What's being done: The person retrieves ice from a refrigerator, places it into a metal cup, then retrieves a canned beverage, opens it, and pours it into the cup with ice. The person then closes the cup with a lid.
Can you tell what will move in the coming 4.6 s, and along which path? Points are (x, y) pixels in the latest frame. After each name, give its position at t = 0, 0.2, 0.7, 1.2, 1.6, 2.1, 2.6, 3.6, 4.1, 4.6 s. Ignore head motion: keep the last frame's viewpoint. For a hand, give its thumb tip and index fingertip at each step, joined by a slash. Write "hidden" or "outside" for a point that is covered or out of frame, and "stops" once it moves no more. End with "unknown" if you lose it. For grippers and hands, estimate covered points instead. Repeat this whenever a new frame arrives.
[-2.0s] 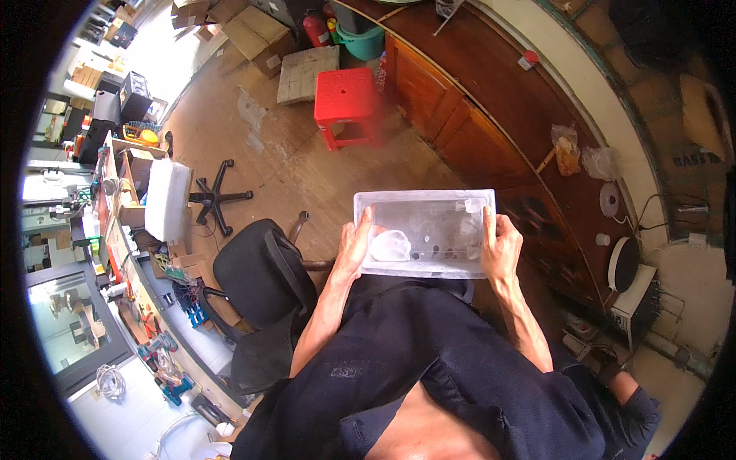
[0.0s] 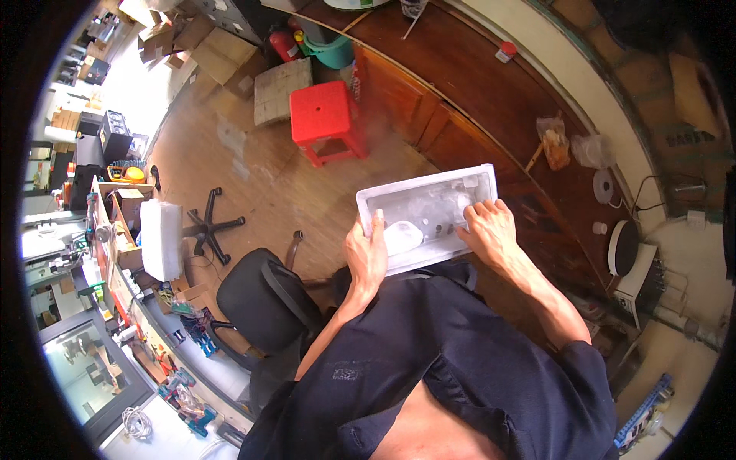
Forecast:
clear plastic ice bin: (428, 219) (425, 210) (418, 214) (417, 213) (419, 210) (434, 195) (450, 174) (478, 120) (472, 131) (477, 126)
large round ice chunk: (403, 237) (399, 226) (396, 231) (394, 230) (394, 229) (402, 197) (421, 177) (464, 99) (460, 109) (466, 103)
left hand: (376, 211)/(374, 215) (377, 204)/(369, 202) (377, 204)/(370, 203) (376, 203)/(371, 204) (373, 203)/(373, 211) (383, 184)/(390, 196) (406, 155)/(409, 171) (416, 0)/outside outside outside
right hand: (461, 226)/(472, 219) (458, 217)/(461, 209) (448, 222)/(450, 213) (449, 219)/(450, 211) (482, 201)/(492, 201) (532, 201)/(535, 207) (544, 197)/(544, 203) (499, 146)/(501, 148) (490, 162)/(493, 162) (491, 149)/(495, 156)

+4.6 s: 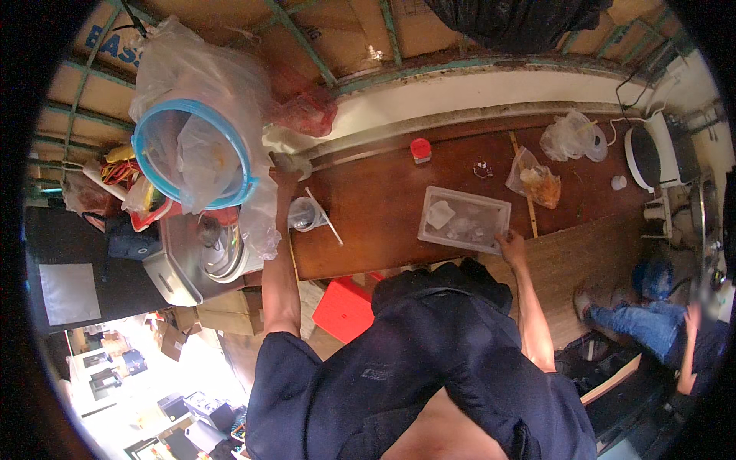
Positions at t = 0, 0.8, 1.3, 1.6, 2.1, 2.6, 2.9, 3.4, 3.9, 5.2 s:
metal tumbler cup: (292, 166) (445, 253) (458, 263) (458, 269) (447, 279) (453, 271) (452, 275) (461, 270) (461, 268) (385, 248)
round white cup lid: hidden (447, 244) (480, 260) (480, 268) (465, 278) (477, 269) (474, 273) (499, 276) (486, 270) (479, 248)
left hand: (302, 175)/(274, 156) (463, 281)/(420, 209) (458, 275)/(450, 235) (457, 277)/(451, 242) (439, 298)/(439, 252) (454, 286)/(444, 240) (449, 291)/(449, 245) (448, 284)/(447, 243) (451, 280)/(452, 238) (396, 254)/(365, 227)
right hand: (496, 235)/(502, 230) (435, 281)/(443, 218) (441, 291)/(472, 226) (442, 293)/(471, 237) (441, 293)/(432, 261) (437, 285)/(455, 234) (451, 291)/(447, 252) (446, 294)/(457, 242) (460, 286)/(446, 248) (448, 258)/(459, 208)

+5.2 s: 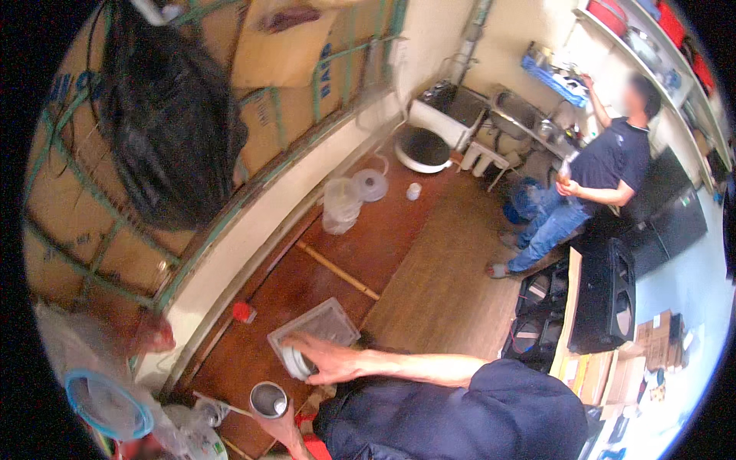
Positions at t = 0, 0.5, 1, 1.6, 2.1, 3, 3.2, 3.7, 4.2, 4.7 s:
metal tumbler cup: (269, 401) (270, 422) (274, 442) (276, 410) (286, 402) (281, 399) (280, 405) (283, 410) (290, 401) (297, 392)
round white cup lid: (298, 361) (297, 377) (278, 384) stops
large round ice chunk: (293, 347) (293, 347) (293, 347) (296, 344) (300, 344) (274, 405) (274, 412) (277, 416) hidden hidden
small ice cube: hidden hidden hidden hidden hidden hidden hidden (324, 340) (297, 385) hidden
left hand: (288, 400)/(251, 396) (288, 415)/(254, 422) (292, 433)/(257, 442) (296, 410)/(257, 408) (306, 405)/(268, 401) (305, 399)/(274, 390) (300, 402)/(269, 400) (302, 407)/(268, 406) unknown
right hand: (308, 379)/(283, 340) (309, 390)/(284, 359) (290, 389)/(267, 378) (309, 349)/(294, 325) (312, 349)/(299, 329) (311, 349)/(310, 333) (346, 329)/(345, 318) (326, 346)/(328, 332) (299, 379)/(292, 367) (345, 328)/(347, 312)

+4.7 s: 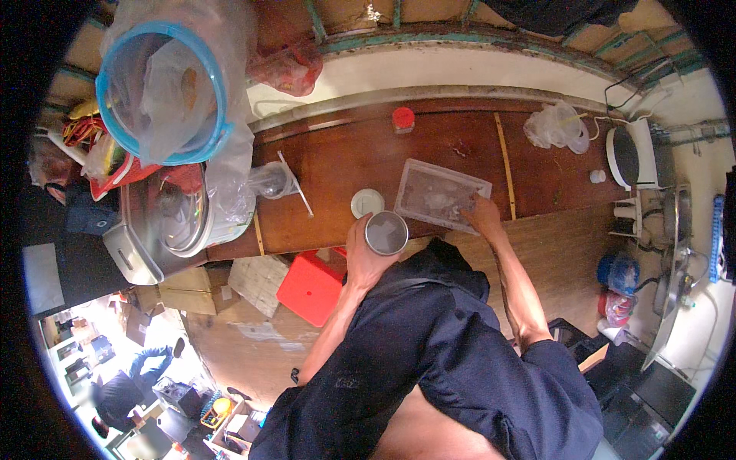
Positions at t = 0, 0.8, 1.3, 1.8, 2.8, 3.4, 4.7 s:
clear plastic ice bin: (443, 197) (443, 197) (443, 197) (443, 197) (443, 197) (439, 201) (625, 326)
metal tumbler cup: (386, 233) (389, 233) (379, 229) (320, 220) (329, 229) (318, 218) hidden
left hand: (397, 251)/(371, 215) (398, 250)/(375, 217) (394, 245)/(366, 215) (337, 224)/(304, 213) (348, 236)/(319, 222) (380, 262)/(376, 251) (619, 294)/(618, 291)
right hand: (460, 212)/(473, 201) (442, 210)/(446, 199) (464, 207)/(474, 198) (384, 232)/(370, 193) (393, 213)/(399, 181) (462, 227)/(463, 230) (602, 340)/(599, 341)

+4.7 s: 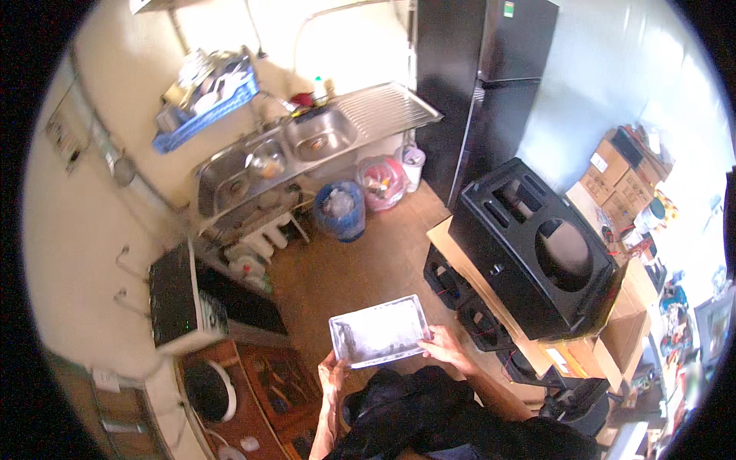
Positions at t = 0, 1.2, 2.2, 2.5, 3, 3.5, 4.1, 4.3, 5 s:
clear plastic ice bin: (379, 331) (408, 116) (475, 116) (497, 112) (516, 96) (522, 81) (516, 32) (511, 26) (501, 17)
black upper freezer door: (517, 39) (511, 42) (557, 56) (570, 68) (549, 28) stops
left hand: (345, 359)/(344, 348) (374, 109)/(376, 107) (444, 102)/(445, 104) (469, 97)/(470, 98) (485, 80)/(484, 79) (489, 68)/(487, 68) (494, 80)/(496, 77) stops
right hand: (418, 341)/(421, 339) (508, 90)/(501, 97) (560, 123)/(557, 127) (574, 138)/(573, 142) (575, 110)/(574, 118) (554, 101)/(549, 112) (543, 42)/(534, 47) (539, 33)/(530, 38) (509, 9)/(501, 18)

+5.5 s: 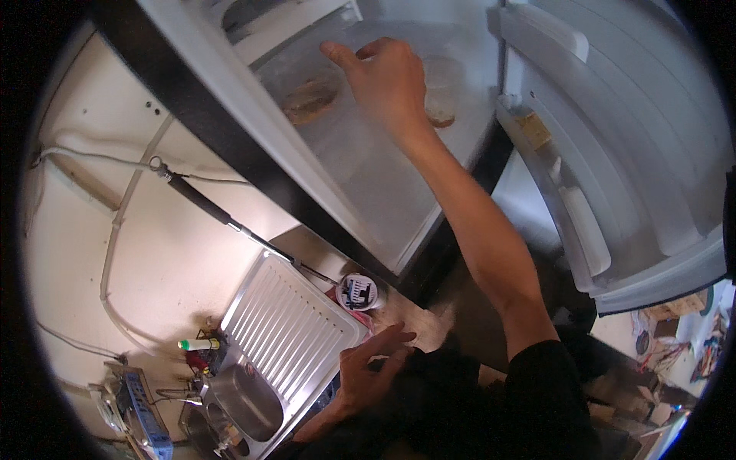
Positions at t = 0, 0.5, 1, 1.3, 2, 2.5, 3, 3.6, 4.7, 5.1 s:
clear plastic ice bin: (333, 75) (316, 76) (316, 76) (316, 76) hidden hidden hidden hidden hidden hidden
black upper freezer door: (615, 149) (615, 149) (614, 166) (619, 174) (457, 213) (408, 189) (401, 159) stops
black lower refrigerator door: (435, 247) (435, 247) (435, 247) (435, 247) (435, 247) (435, 247) (416, 315) (472, 286) (592, 281) (568, 259)
left hand: (404, 351)/(400, 324) (399, 318)/(393, 300) (407, 313)/(391, 289) (408, 314)/(392, 288) (409, 320)/(399, 288) (409, 324)/(393, 293) (441, 280)/(363, 245) (420, 282)/(344, 247) (392, 309)/(349, 280) (402, 366)/(411, 347)
right hand: (337, 57)/(367, 70) (506, 237)/(510, 237) (608, 311)/(603, 288) (628, 305)/(627, 285) (459, 328)/(472, 312) (423, 304)/(452, 284) (436, 276)/(460, 260) (425, 286)/(454, 262) (569, 310)/(572, 285) (601, 294)/(600, 280)

